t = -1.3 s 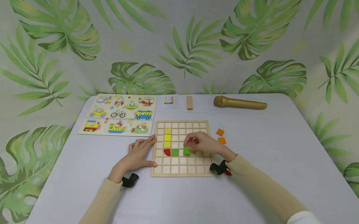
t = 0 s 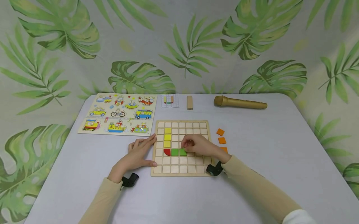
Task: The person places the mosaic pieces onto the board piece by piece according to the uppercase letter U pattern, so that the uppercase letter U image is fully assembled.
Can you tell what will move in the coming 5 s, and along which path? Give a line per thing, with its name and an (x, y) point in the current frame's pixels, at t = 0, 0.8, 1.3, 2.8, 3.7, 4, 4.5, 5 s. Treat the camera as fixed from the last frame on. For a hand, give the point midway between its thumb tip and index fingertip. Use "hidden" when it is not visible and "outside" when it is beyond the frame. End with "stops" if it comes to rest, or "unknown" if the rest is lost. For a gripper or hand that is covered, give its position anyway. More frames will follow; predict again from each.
red quarter-circle tile: (229, 172) (229, 172) (229, 172) (228, 172) (223, 167) (217, 161) (200, 153) (192, 152)
right hand: (186, 148) (210, 146) (222, 151) (231, 170) (225, 168) (218, 161) (202, 151) (192, 150)

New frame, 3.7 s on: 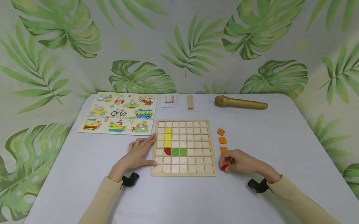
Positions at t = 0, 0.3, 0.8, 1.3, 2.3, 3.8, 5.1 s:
red quarter-circle tile: (224, 167) (217, 161) (200, 153) (192, 152) stops
right hand: (225, 168) (218, 161) (203, 151) (193, 150) (191, 149) (225, 144) (225, 148)

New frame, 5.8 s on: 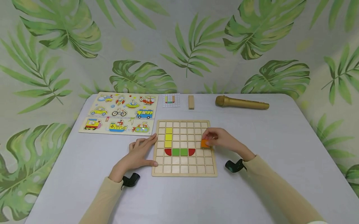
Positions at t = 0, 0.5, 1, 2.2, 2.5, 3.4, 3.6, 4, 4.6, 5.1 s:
orange square tile: (205, 144) (195, 143) (192, 144) stops
orange square tile: (223, 141) (223, 141) (223, 141) (223, 141) (223, 141) (223, 141) (223, 141) (224, 141) (218, 139) (205, 136)
right hand: (206, 141) (197, 140) (194, 142) (202, 136) (212, 133) (230, 136) (228, 137) (226, 140) (221, 136) (207, 133)

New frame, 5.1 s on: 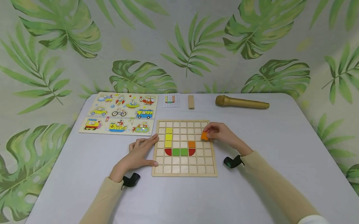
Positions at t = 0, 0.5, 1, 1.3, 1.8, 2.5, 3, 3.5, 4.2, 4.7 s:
orange square tile: (205, 136) (194, 136) (192, 137) stops
orange square tile: (222, 132) (222, 132) (222, 132) (222, 132) (222, 132) (222, 132) (221, 132) (223, 132) (212, 133) (197, 130)
right hand: (207, 133) (196, 133) (194, 134) (194, 135) (198, 129) (224, 125) (224, 128) (225, 132) (213, 130) (198, 127)

